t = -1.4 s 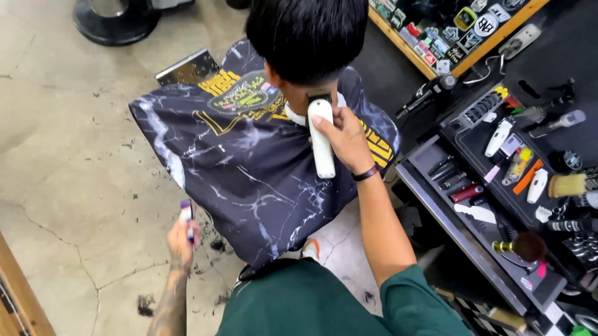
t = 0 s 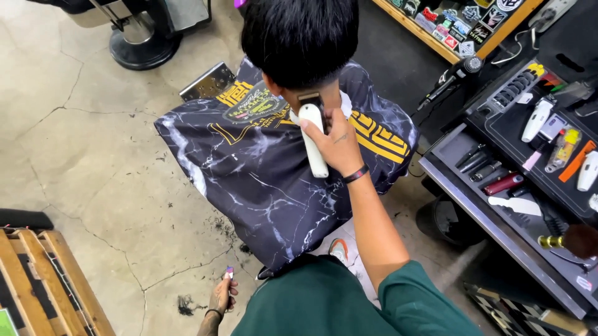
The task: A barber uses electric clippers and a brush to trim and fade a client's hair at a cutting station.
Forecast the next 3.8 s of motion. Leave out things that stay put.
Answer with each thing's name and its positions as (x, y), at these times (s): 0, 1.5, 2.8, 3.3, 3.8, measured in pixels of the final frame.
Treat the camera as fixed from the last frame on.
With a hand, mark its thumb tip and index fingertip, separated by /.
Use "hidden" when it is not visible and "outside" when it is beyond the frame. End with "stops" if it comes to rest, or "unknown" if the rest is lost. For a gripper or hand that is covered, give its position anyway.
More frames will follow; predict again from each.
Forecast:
white electric hair clipper: (313, 135) (324, 130) (333, 143) (326, 136) (313, 131)
small red, white and blue striped brush: (229, 278) (246, 288) (248, 283) (247, 281) (225, 261)
left hand: (227, 271)/(239, 284) (246, 284)/(255, 295) (249, 280)/(258, 291) (248, 276)/(258, 288) (225, 257)/(237, 263)
right hand: (301, 124)/(318, 115) (315, 124)/(325, 111) (320, 138)/(322, 122) (316, 128)/(327, 110) (307, 130)/(318, 111)

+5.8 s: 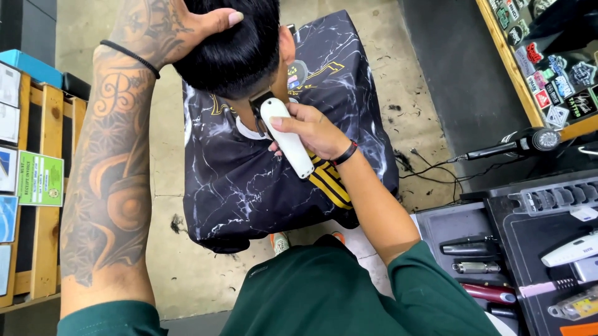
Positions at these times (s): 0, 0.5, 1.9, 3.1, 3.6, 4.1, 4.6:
white electric hair clipper: (284, 135) (290, 139) (295, 134) (342, 160) (305, 136) (303, 130) (287, 147)
small red, white and blue striped brush: hidden hidden hidden (275, 122) (194, 197) (217, 215) (237, 215)
right hand: (275, 124)/(273, 121) (277, 122)/(274, 123) (281, 120)/(279, 119) (336, 137)/(319, 141) (288, 118)/(292, 121) (288, 119)/(289, 117) (273, 137)/(279, 122)

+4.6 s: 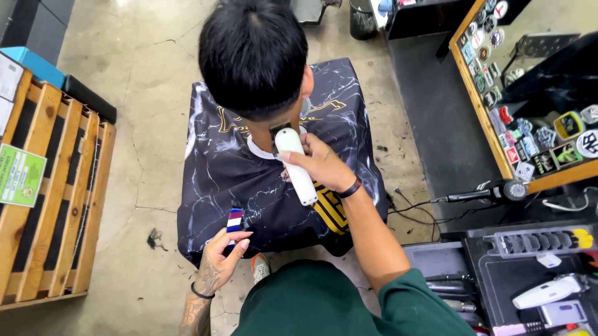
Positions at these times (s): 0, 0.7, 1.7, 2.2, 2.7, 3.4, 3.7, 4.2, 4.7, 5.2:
white electric hair clipper: (293, 163) (289, 161) (278, 166) (273, 164) (313, 240) outside outside outside outside (359, 284)
small red, white and blue striped brush: (234, 225) (240, 228) (242, 224) (227, 221) (288, 122) (423, 285) (466, 293) (508, 249) (509, 254) (326, 246)
left hand: (245, 241)/(250, 233) (251, 246)/(256, 239) (247, 245)/(254, 240) (227, 242)/(235, 237) (275, 152)/(274, 151) (409, 304)/(411, 301) (449, 305)/(457, 303) (491, 242)/(489, 242) (495, 276)/(517, 275) (336, 271)/(338, 267)
right hand: (283, 153)/(288, 140) (279, 155)/(285, 141) (265, 161)/(281, 145) (261, 157)/(278, 143) (326, 228)/(314, 220) outside outside outside outside/(473, 333) (348, 294)/(335, 261)

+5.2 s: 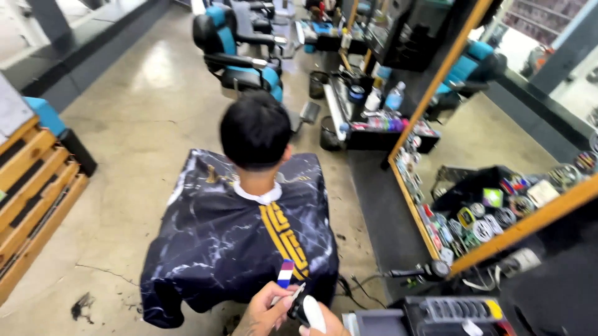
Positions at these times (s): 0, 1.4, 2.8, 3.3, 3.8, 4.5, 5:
white electric hair clipper: (309, 312) (241, 233) (252, 198) (250, 202) (250, 205) (248, 203) (255, 204)
small red, white and blue striped brush: (284, 276) (164, 235) (288, 96) (283, 97) (285, 92) stops
left hand: (290, 299)/(292, 298) (161, 244)/(173, 255) (293, 127)/(281, 111) (293, 126)/(274, 114) (289, 125)/(273, 113) (289, 125)/(268, 114) (286, 123)/(262, 113)
right hand: (299, 318)/(291, 292) (237, 229)/(250, 215) (245, 196)/(265, 189) (246, 196)/(264, 189) (246, 197)/(262, 190) (245, 196)/(262, 188) (252, 196)/(266, 189)

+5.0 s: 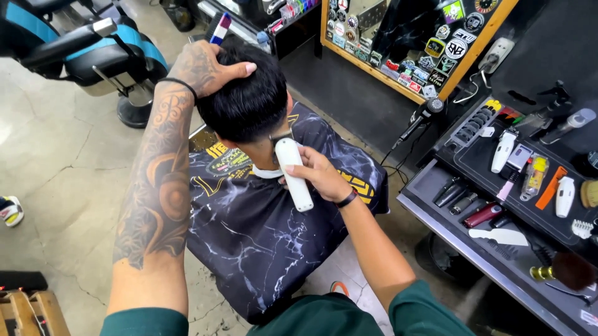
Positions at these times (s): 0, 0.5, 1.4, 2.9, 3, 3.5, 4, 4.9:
white electric hair clipper: (292, 173) (294, 170) (297, 168) (299, 170) (294, 164) (291, 169) (288, 174) (280, 179)
small red, white and blue striped brush: (220, 29) (220, 33) (219, 32) (221, 31) (221, 30) (224, 26) (225, 24) (189, 226)
left hand: (255, 66)/(216, 73) (253, 68)/(221, 75) (252, 69)/(223, 76) (257, 65)/(218, 72) (258, 65)/(220, 72) (261, 62)/(221, 68) (260, 59)/(226, 61) (196, 232)/(207, 239)
right hand: (287, 168)/(286, 152) (289, 167)/(288, 150) (290, 166)/(287, 152) (291, 167)/(290, 151) (289, 163)/(288, 148) (284, 168)/(286, 147) (284, 178)/(287, 152) (264, 171)/(278, 159)

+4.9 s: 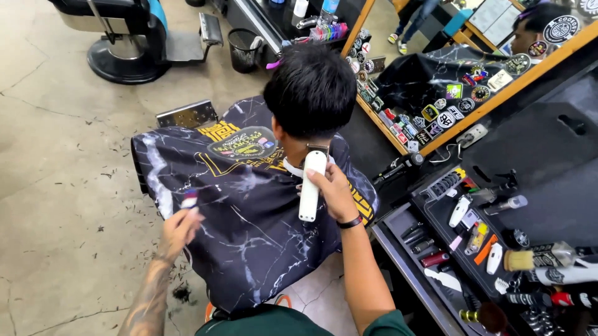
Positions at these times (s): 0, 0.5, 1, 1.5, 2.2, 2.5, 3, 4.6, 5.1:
white electric hair clipper: (312, 183) (314, 182) (312, 178) (295, 180) (298, 180) (299, 181) (303, 182) (306, 176) (312, 177)
small red, white and blue striped brush: (189, 203) (163, 317) (178, 305) (177, 317) (182, 316) (183, 319) (184, 323) hidden hidden
left hand: (195, 212)/(203, 222) (174, 312)/(174, 332) (188, 303)/(189, 321) (190, 316)/(189, 330) (194, 316)/(193, 332) (192, 318)/(192, 335) (195, 323)/outside unknown
right hand: (304, 171)/(312, 164) (310, 172)/(313, 165) (307, 172)/(312, 162) (293, 171)/(291, 168) (293, 171)/(290, 166) (294, 170)/(292, 167) (298, 172)/(296, 170) (302, 170)/(298, 160) (310, 169)/(304, 161)

